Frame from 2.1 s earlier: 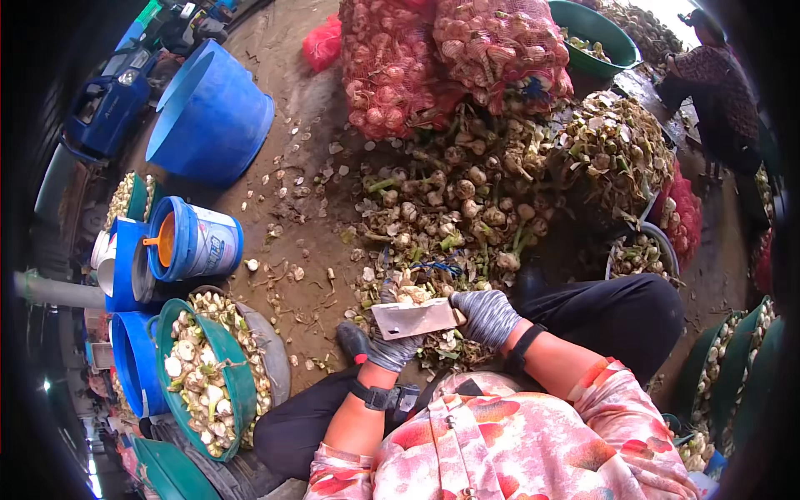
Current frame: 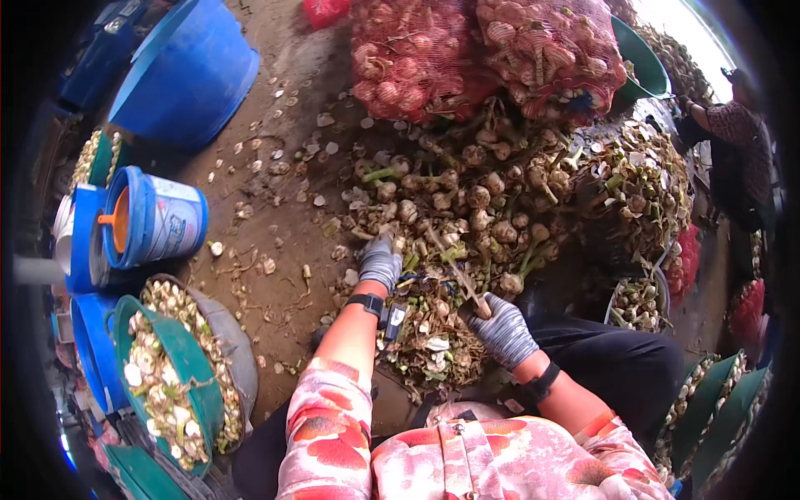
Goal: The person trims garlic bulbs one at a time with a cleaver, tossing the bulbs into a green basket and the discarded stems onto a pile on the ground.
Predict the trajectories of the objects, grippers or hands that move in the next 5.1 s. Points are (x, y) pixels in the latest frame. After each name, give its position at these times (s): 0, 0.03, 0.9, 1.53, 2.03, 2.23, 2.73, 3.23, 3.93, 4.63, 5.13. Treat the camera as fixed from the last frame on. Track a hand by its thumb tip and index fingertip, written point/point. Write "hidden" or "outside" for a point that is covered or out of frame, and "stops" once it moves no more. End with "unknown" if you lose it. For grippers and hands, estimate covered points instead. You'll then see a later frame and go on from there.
cleaver with wooden handle: (455, 270) (455, 269) (414, 323) (501, 265) (436, 304) (421, 349) (457, 291) (484, 295) (447, 276) (481, 273) (479, 280)
garlic bulb: (386, 232) (389, 231) (415, 290) (431, 355) (439, 354) (428, 321) (146, 377) hidden hidden hidden hidden
garlic bulb: hidden hidden hidden hidden hidden hidden hidden hidden (416, 260) (419, 321) (429, 349)
left hand: (397, 251)/(389, 233) (399, 255)/(389, 236) (415, 315)/(415, 289) (455, 370)/(428, 325) (446, 355)/(445, 321) (434, 342)/(433, 320) (142, 388)/(143, 350) (401, 211)/(396, 197) (422, 264)/(412, 250) (433, 337)/(430, 310) (442, 376)/(427, 310)
right hand: (464, 312)/(478, 312) (463, 314)/(477, 313) (460, 343)/(466, 332) (499, 305)/(506, 304) (449, 365)/(454, 331) (452, 379)/(460, 350) (470, 334)/(484, 326) (469, 316)/(483, 313) (457, 316)/(474, 315) (475, 311)/(486, 306) (464, 315)/(462, 339)

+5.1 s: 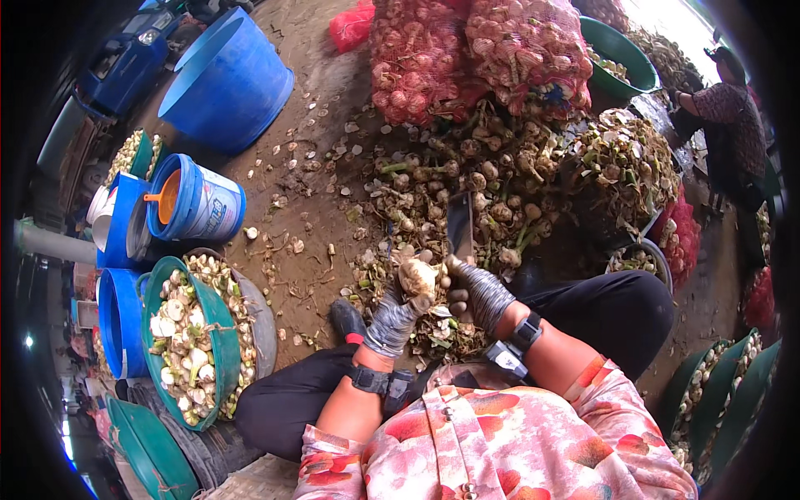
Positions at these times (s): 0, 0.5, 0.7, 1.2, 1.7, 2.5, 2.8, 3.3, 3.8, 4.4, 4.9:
cleaver with wooden handle: (460, 227) (415, 289) (412, 298) (414, 309) (423, 251) (448, 203) (523, 166) (513, 185) (505, 193) (461, 236) (433, 224)
garlic bulb: (418, 278) (410, 268) (415, 273) (413, 281) (385, 276) hidden hidden hidden hidden hidden hidden
left hand: (427, 294)/(418, 251) (423, 303)/(417, 274) (420, 306)/(416, 280) (423, 315)/(421, 293) (395, 287)/(382, 268) (137, 305)/(148, 287) (424, 260)/(424, 242) (408, 301)/(396, 265) (421, 278)/(403, 263) (453, 277)/(454, 262) (440, 265)/(451, 255)
right hand: (451, 259)/(449, 280) (460, 310)/(463, 296) (464, 311)/(466, 302) (460, 308)/(462, 301) (459, 281)/(460, 262) (453, 254)/(459, 250) (489, 216)/(490, 221) (486, 233)/(491, 239) (483, 241)/(484, 248) (449, 266)/(454, 262) (438, 274)/(438, 258)

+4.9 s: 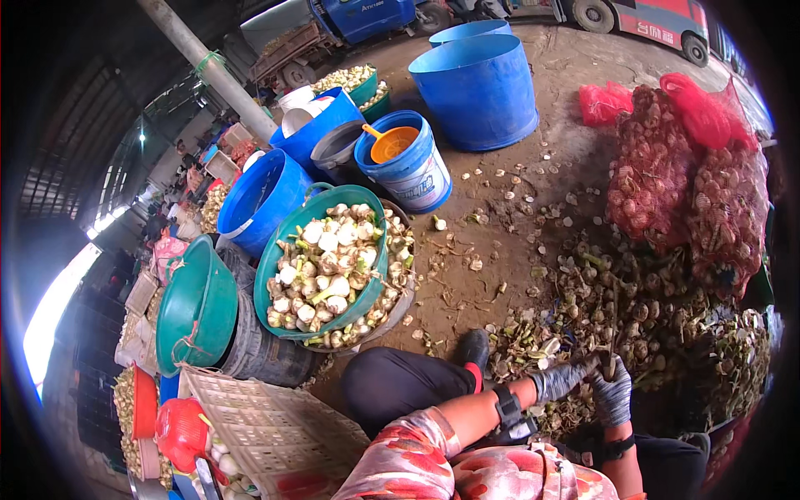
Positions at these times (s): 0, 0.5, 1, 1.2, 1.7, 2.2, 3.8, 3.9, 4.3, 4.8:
cleaver with wooden handle: (614, 327) (622, 337) (552, 382) (548, 386) (613, 354) (582, 353) (647, 343) (607, 345) (596, 373) (630, 333)
garlic bulb: (592, 366) (567, 359) (556, 367) (553, 367) (560, 365) (559, 380) hidden hidden hidden hidden
small pale garlic bulb: hidden hidden hidden hidden hidden hidden (588, 391) (576, 382) (567, 347) (581, 351)
left hand: (595, 361)/(602, 358) (576, 375)/(578, 350) (545, 392)/(556, 371) (546, 392)/(557, 372) (570, 382)/(567, 353) (563, 365)/(571, 369) (578, 382)/(586, 379) (575, 378)/(578, 378) (557, 362)/(553, 353) (567, 372)/(568, 349)
right hand: (593, 366)/(598, 354) (615, 380)/(626, 368) (580, 413)/(586, 407) (576, 415)/(581, 410) (596, 383)/(595, 391) (565, 396)/(579, 377) (625, 376)/(631, 381) (608, 386)/(617, 384) (594, 397)/(600, 396) (597, 367)/(595, 372)

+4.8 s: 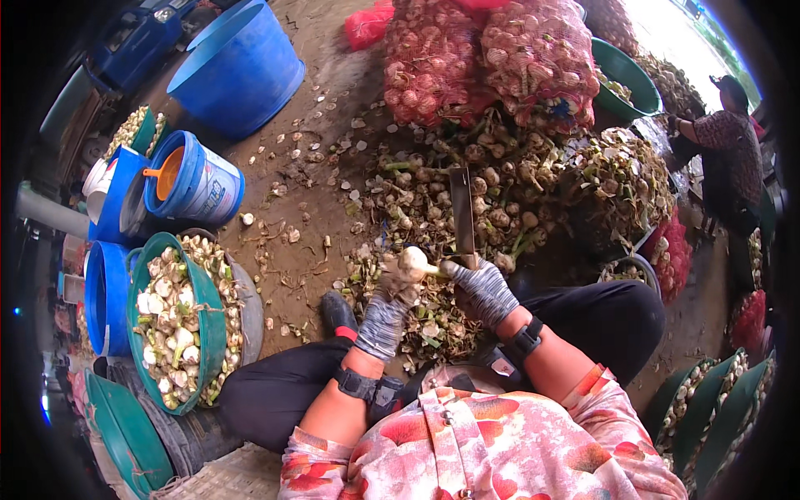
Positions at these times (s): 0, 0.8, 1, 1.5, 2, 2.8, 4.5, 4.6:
cleaver with wooden handle: (462, 215) (412, 309) (413, 315) (544, 187) (597, 184) (496, 229) (526, 216) (529, 219)
small pale garlic bulb: (414, 262) (418, 283) (415, 288) (183, 265) hidden hidden hidden hidden
garlic bulb with green stem: (504, 262) (504, 262) (504, 262) (504, 262) (502, 258) (471, 279) (480, 262) (488, 253)
left hand: (419, 288)/(409, 265) (418, 301)/(418, 279) (414, 309)/(414, 285) (176, 277)/(192, 244) (505, 254)/(507, 252) (480, 288)/(480, 270) (445, 265)/(430, 242) (468, 271)/(451, 240)
right hand: (447, 266)/(450, 271) (467, 315)/(466, 306) (463, 308)/(463, 302) (517, 232)/(523, 233) (555, 214)/(549, 225) (499, 261)/(498, 257) (510, 246)/(508, 267) (513, 246)/(510, 266)

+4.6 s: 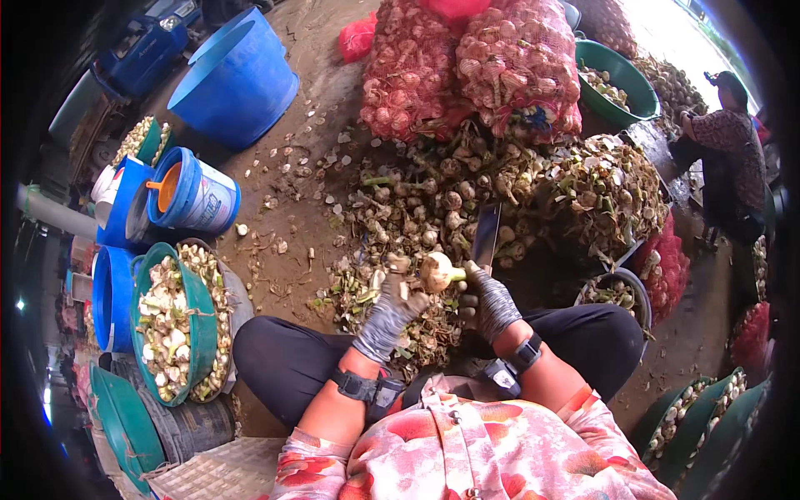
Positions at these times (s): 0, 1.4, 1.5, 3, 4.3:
cleaver with wooden handle: (485, 235) (448, 245) (453, 234) (516, 226) (488, 268)
garlic bulb with green stem: (436, 271) (328, 323) (316, 319) hidden hidden
left hand: (417, 289)/(403, 258) (376, 332)/(357, 286) (373, 335)/(349, 283) (416, 337)/(424, 316) (416, 286)/(414, 275)
right hand: (468, 263)/(464, 284) (464, 276)/(471, 277) (476, 266)/(483, 267) (527, 247)/(531, 239) (497, 295)/(505, 296)

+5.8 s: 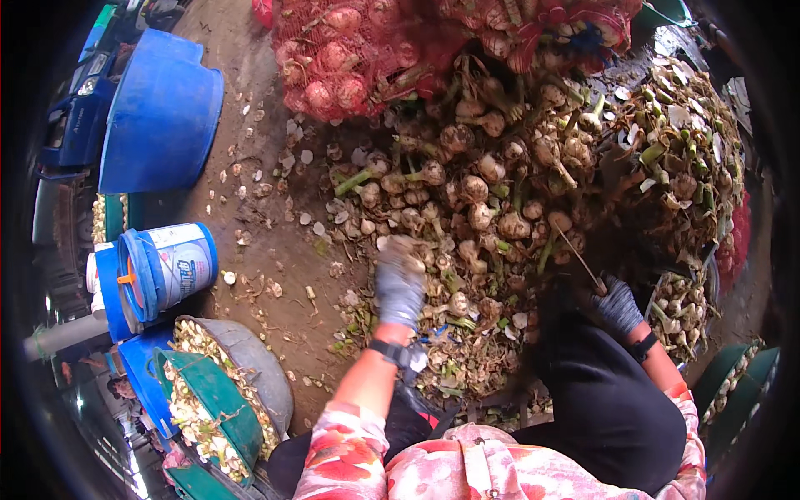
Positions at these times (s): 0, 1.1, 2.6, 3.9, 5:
left hand: (407, 253)/(406, 242) (456, 257)/(450, 226) (522, 213)/(529, 178) (545, 180)/(539, 140) (507, 256)/(523, 229)
right hand: (587, 292)/(596, 289) (573, 301)/(584, 297) (585, 294)/(584, 286) (580, 311)/(575, 290) (602, 304)/(603, 303)

